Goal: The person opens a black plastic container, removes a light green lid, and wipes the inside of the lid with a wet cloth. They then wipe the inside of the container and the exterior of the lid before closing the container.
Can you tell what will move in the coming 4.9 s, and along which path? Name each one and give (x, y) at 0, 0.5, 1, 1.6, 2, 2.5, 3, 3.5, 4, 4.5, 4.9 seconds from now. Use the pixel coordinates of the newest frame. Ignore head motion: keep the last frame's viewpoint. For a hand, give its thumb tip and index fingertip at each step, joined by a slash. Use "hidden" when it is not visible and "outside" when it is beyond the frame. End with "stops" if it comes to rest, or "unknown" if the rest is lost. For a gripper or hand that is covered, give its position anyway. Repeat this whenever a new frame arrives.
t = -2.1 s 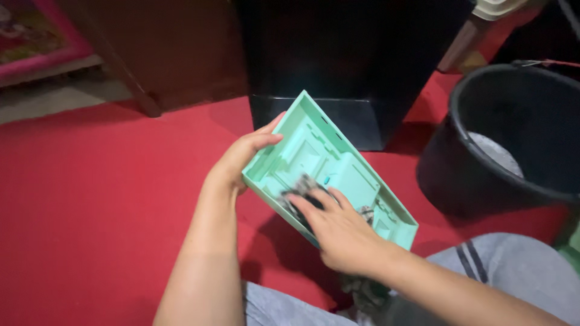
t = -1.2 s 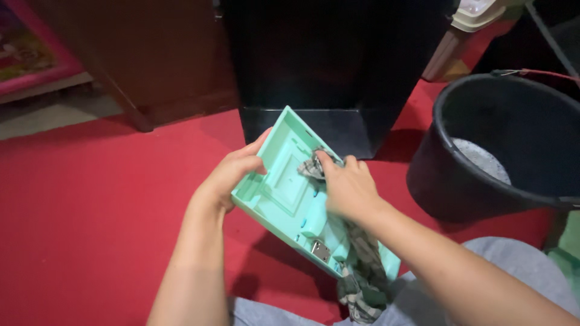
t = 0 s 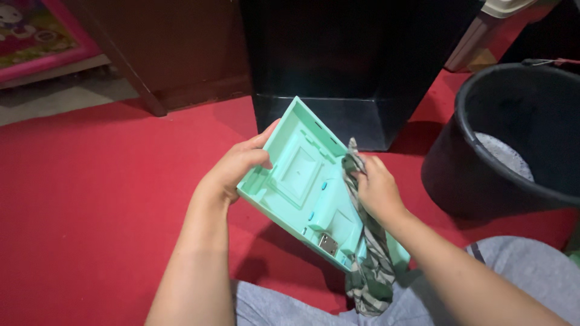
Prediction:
light green plastic lid: (323, 192) (325, 191) (330, 187) (326, 195) (330, 196) (330, 191) (322, 192) (303, 166) (295, 173) (297, 168) (323, 132)
grey-green plaid cloth: (370, 240) (368, 237) (368, 230) (370, 248) (379, 246) (374, 234) (378, 242) (301, 114) (356, 111) (362, 100) (419, 68)
left hand: (265, 165)/(283, 124) (268, 164)/(283, 125) (267, 163)/(281, 125) (265, 169)/(282, 127) (267, 170)/(283, 127) (266, 170)/(281, 124) (245, 172)/(258, 136) (306, 177)/(281, 130) (306, 158)/(304, 155) (305, 152)/(304, 145) (301, 137)/(296, 129)
right hand: (358, 173)/(356, 157) (348, 170)/(353, 151) (325, 219)/(323, 197) (346, 155)/(347, 137) (372, 176)/(375, 170) (356, 162)/(357, 159) (384, 184)/(382, 176) (319, 119)/(311, 108) (372, 77)/(361, 67) (383, 49)/(362, 37) outside

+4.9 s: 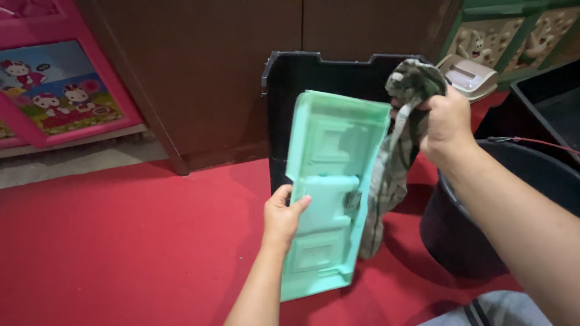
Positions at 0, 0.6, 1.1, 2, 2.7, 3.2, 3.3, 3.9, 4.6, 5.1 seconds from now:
light green plastic lid: (328, 195) (338, 202) (331, 245) (328, 256) (330, 242) (341, 241) (347, 241) (341, 256) (346, 263) (349, 268)
grey-green plaid cloth: (396, 149) (386, 144) (358, 167) (352, 205) (348, 186) (348, 181) (330, 182) (303, 188) (367, 231) (364, 227)
left hand: (310, 199)/(306, 192) (300, 199)/(298, 186) (231, 179)/(252, 180) (251, 179)/(264, 191) (230, 185)/(247, 185) (225, 186)/(245, 184) (222, 188)/(247, 188) (235, 184)/(262, 185) (249, 187)/(267, 191) (250, 189)/(263, 191)
right hand: (418, 98)/(407, 83) (383, 152)/(377, 124) (361, 166)/(357, 148) (300, 183)/(300, 173) (292, 160)/(290, 151) (285, 166)/(283, 156) (266, 194)/(264, 186) (296, 186)/(286, 177) (300, 265)/(301, 248) (281, 235)/(282, 227)

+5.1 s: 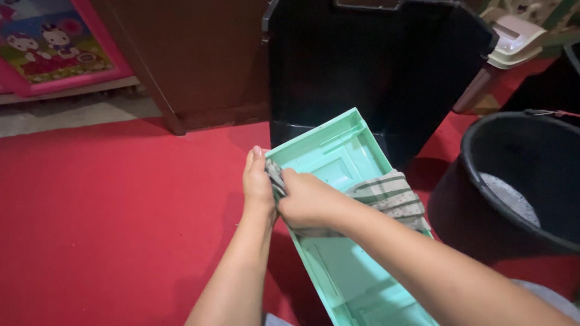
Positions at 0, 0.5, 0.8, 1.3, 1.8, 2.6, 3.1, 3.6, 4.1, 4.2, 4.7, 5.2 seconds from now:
light green plastic lid: (358, 240) (357, 234) (360, 235) (362, 233) (370, 233) (361, 238) (367, 235) (364, 238) (361, 244) (362, 245) (363, 241) (366, 242)
grey-green plaid cloth: (381, 199) (346, 223) (378, 190) (402, 199) (378, 230) (402, 230) (386, 240) (426, 239) (390, 237) (372, 239) (362, 214) (378, 212)
left hand: (254, 148)/(269, 151) (248, 143)/(267, 148) (247, 142)/(268, 148) (247, 141)/(269, 146) (255, 141)/(277, 145) (255, 144)/(272, 149) (253, 142)/(274, 152) (283, 141)/(279, 152) (286, 144)/(277, 155) (285, 144)/(277, 155) (290, 142)/(280, 153) (289, 141)/(281, 152)
right hand: (286, 202)/(288, 193) (325, 201)/(316, 206) (352, 124)/(338, 135) (311, 183)/(298, 177) (316, 208)/(302, 200) (309, 256)/(313, 236) (323, 254)/(314, 246) (339, 236)/(327, 225) (364, 203)/(359, 203) (354, 212)/(350, 210) (343, 191)/(341, 182) (352, 165)/(347, 161)

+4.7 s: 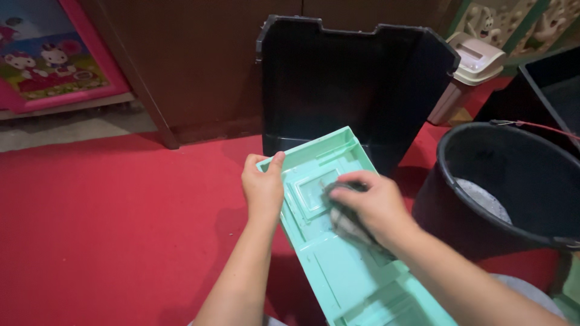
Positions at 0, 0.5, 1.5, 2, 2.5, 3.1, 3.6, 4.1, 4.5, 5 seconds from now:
light green plastic lid: (352, 246) (354, 247) (350, 235) (354, 237) (353, 239) (355, 238) (356, 238) (355, 238) (348, 236) (351, 235)
grey-green plaid cloth: (349, 220) (363, 218) (370, 184) (370, 190) (355, 185) (368, 183) (367, 185) (368, 185) (374, 177) (367, 166)
left hand: (280, 154)/(271, 165) (279, 154)/(271, 164) (289, 178)/(283, 147) (290, 183)/(283, 155) (290, 182)/(283, 156) (289, 181)/(284, 158) (289, 181)/(283, 158) (289, 182)/(282, 159) (284, 183)/(276, 156) (286, 180)/(279, 160)
right hand: (331, 199)/(329, 191) (338, 175)/(333, 171) (284, 157)/(273, 144) (354, 133)/(342, 127) (324, 129)/(324, 126) (335, 135)/(335, 139) (334, 134)/(335, 138) (336, 124)/(333, 126) (299, 155)/(286, 134) (388, 102)/(382, 101)

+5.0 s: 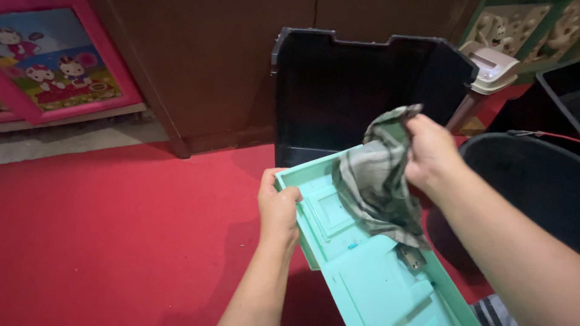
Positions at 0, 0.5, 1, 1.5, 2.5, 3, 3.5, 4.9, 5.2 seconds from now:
grey-green plaid cloth: (381, 181) (383, 212) (381, 202) (390, 213) (377, 210) (390, 210) (388, 210) (392, 200) (383, 213)
left hand: (298, 195)/(291, 174) (295, 195)/(287, 173) (289, 198)/(285, 174) (263, 177)/(281, 176) (255, 172)/(276, 179) (262, 171)/(283, 177) (268, 170)/(282, 180) (297, 190)/(289, 174) (294, 188)/(287, 173)
right hand: (403, 117)/(396, 116) (359, 155)/(358, 149) (293, 193)/(284, 190) (295, 183)/(295, 172) (322, 255)/(315, 246) (294, 187)/(294, 182) (289, 187)/(294, 183) (371, 242)/(355, 238) (356, 257)/(333, 247)

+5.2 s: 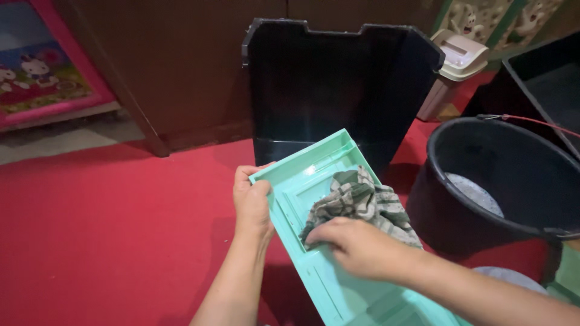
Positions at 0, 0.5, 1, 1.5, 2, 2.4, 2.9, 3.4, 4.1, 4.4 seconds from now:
light green plastic lid: (349, 246) (346, 241) (340, 237) (322, 204) (306, 192) (299, 171) (303, 179) (317, 169) (392, 192) (415, 191)
grey-green plaid cloth: (358, 204) (373, 173) (352, 163) (426, 166) (418, 203) (393, 224) (396, 225) (461, 180) (423, 180) (445, 176)
left hand: (270, 183)/(263, 169) (270, 184)/(267, 170) (261, 184)/(257, 170) (225, 174)/(213, 163) (210, 181)/(193, 172) (200, 168)/(208, 171) (228, 182)/(233, 165) (254, 189)/(252, 132) (406, 155)/(403, 133) (425, 73)/(404, 70)
right hand: (334, 248)/(311, 240) (330, 191)/(327, 168) (350, 203)/(343, 168) (432, 143)/(425, 129) (381, 199)/(374, 171) (381, 181)/(381, 171) (389, 206)/(385, 182) (489, 103)/(498, 95) (392, 114)/(399, 109) (420, 115)/(436, 115)

